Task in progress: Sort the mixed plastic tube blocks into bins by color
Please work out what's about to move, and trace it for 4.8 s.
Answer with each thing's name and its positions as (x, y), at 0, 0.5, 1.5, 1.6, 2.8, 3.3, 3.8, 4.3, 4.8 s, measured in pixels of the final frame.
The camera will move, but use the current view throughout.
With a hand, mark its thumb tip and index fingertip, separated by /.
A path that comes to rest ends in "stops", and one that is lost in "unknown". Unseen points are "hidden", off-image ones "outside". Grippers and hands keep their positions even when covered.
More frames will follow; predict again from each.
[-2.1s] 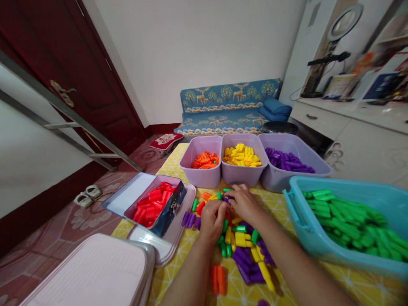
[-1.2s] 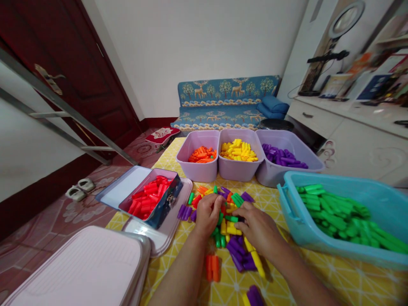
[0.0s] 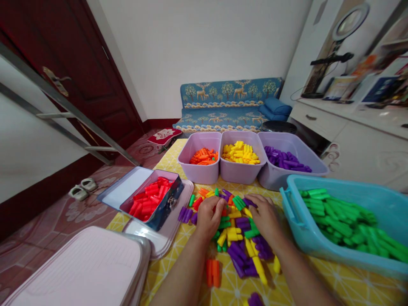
pile of mixed tube blocks: (236, 233) (236, 233) (236, 233) (236, 233) (236, 233) (236, 233) (236, 233) (236, 233) (246, 243)
yellow tube block: hidden (250, 214) (252, 206) (252, 205) hidden hidden hidden hidden hidden
orange tube block: hidden hidden hidden hidden (229, 201) (230, 203) (215, 189) hidden hidden
left hand: (223, 200)/(228, 209) (223, 200)/(228, 210) (222, 199)/(224, 209) (212, 195)/(213, 199) (231, 213)/(228, 196) (230, 206)/(231, 204) (215, 194)/(215, 191) (201, 159)/(199, 157) (243, 256)/(239, 210)
right hand: (252, 206)/(243, 196) (248, 200)/(248, 195) (243, 201)/(242, 195) (245, 201)/(245, 197) (234, 207)/(233, 206) (231, 208)/(232, 202) (233, 203)/(233, 199) (235, 202)/(234, 198) (249, 198)/(249, 199)

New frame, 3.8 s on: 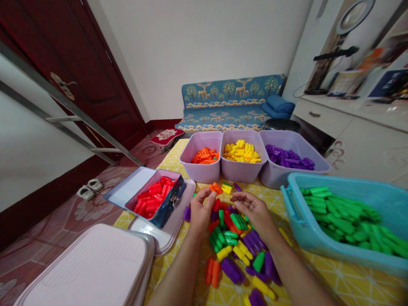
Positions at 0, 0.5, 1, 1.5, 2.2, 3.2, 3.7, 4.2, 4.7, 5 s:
pile of mixed tube blocks: (237, 240) (237, 240) (246, 239) (236, 236) (232, 241) stops
yellow double tube block: hidden hidden hidden hidden (229, 204) (220, 215) hidden hidden hidden hidden
left hand: (216, 192)/(216, 190) (202, 159)/(200, 156) (244, 253)/(240, 208) (225, 213)/(226, 191) (217, 197)/(223, 195) (217, 196)/(220, 196) (217, 196)/(220, 196) (217, 196)/(220, 199) (230, 209)/(229, 200) (225, 204)/(226, 198)
right hand: (234, 201)/(234, 197) (236, 200)/(235, 197) (250, 196)/(250, 197) (229, 216)/(227, 198) (232, 208)/(232, 196) (224, 218)/(219, 214) (243, 187)/(239, 177) (236, 203)/(224, 198) (231, 211)/(228, 202) (226, 214)/(223, 201)

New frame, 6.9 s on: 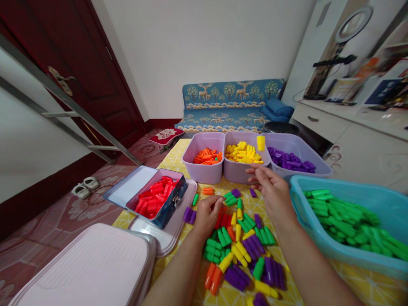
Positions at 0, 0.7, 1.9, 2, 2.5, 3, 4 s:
purple triple tube block: hidden (236, 203) (242, 191) (243, 190) (266, 169) hidden hidden
left hand: (223, 199)/(226, 202) (227, 211)/(232, 195) (219, 197)/(226, 207) (221, 197)/(227, 205) (224, 199)/(227, 205) (223, 199)/(227, 205) (213, 220)/(204, 207)
right hand: (257, 171)/(249, 167) (237, 206)/(232, 197) (243, 192)/(241, 189) (244, 193)/(242, 188) (268, 180)/(264, 173) (247, 203)/(246, 197) (240, 206)/(238, 206)

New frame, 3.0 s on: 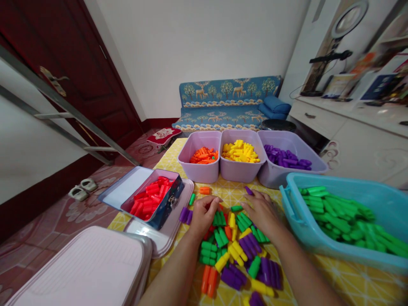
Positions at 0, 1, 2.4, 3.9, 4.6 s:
purple triple tube block: (186, 216) (188, 213) (227, 199) hidden hidden
left hand: (219, 199)/(223, 204) (209, 220)/(200, 207) (228, 199)/(226, 197) (219, 198)/(220, 196) (225, 203)/(227, 193)
right hand: (244, 201)/(243, 196) (236, 205)/(235, 205) (228, 202)/(225, 198) (242, 202)/(239, 195) (234, 221)/(231, 205)

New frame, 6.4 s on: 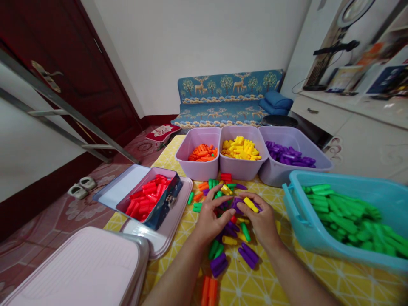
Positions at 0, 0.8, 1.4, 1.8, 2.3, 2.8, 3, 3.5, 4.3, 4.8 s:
pile of mixed tube blocks: (229, 219) (231, 229) stops
purple tube block: (237, 205) (233, 203) (245, 182) hidden hidden hidden hidden hidden hidden hidden
purple triple tube block: hidden hidden (243, 217) (243, 217) (243, 217) (243, 218) (243, 219) (241, 223) (253, 213) (251, 228)
left hand: (234, 210)/(234, 198) (230, 205)/(230, 200) (224, 201)/(228, 199) (223, 200)/(229, 200) (223, 200)/(228, 199) (223, 201)/(228, 200) (226, 203)/(231, 203) (240, 219)/(238, 201) (224, 212)/(230, 202) (230, 211)/(230, 202)
right hand: (238, 202)/(240, 196) (237, 205)/(235, 201) (250, 181)/(250, 176) (244, 185)/(241, 183) (241, 197)/(239, 197) (243, 230)/(235, 211) (241, 216)/(235, 212) (235, 204)/(235, 198) (246, 219)/(244, 203) (255, 224)/(248, 221)

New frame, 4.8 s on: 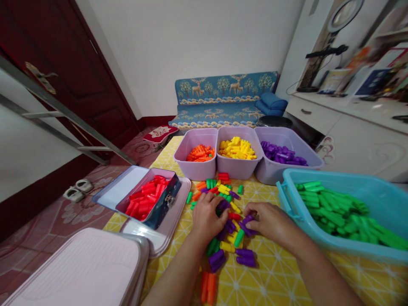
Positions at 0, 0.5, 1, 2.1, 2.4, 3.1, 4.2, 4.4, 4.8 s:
purple triple tube block: (248, 224) (247, 178) (250, 144) (250, 144) (250, 144) hidden hidden hidden hidden
purple double tube block: (222, 206) (223, 206) (230, 205) (226, 201) (226, 200) (233, 151) hidden hidden hidden
left hand: (228, 209)/(227, 200) (227, 210)/(226, 203) (225, 208)/(227, 200) (224, 203)/(226, 198) (224, 202)/(226, 197) (231, 153)/(232, 147) (236, 151)/(237, 150) stops
right hand: (251, 221)/(245, 218) (255, 186)/(252, 176) (238, 193)/(237, 190) (232, 208)/(227, 197) (231, 166)/(228, 167) (251, 146)/(245, 145) (245, 147)/(242, 148) (244, 149)/(242, 149) (246, 146)/(243, 144)

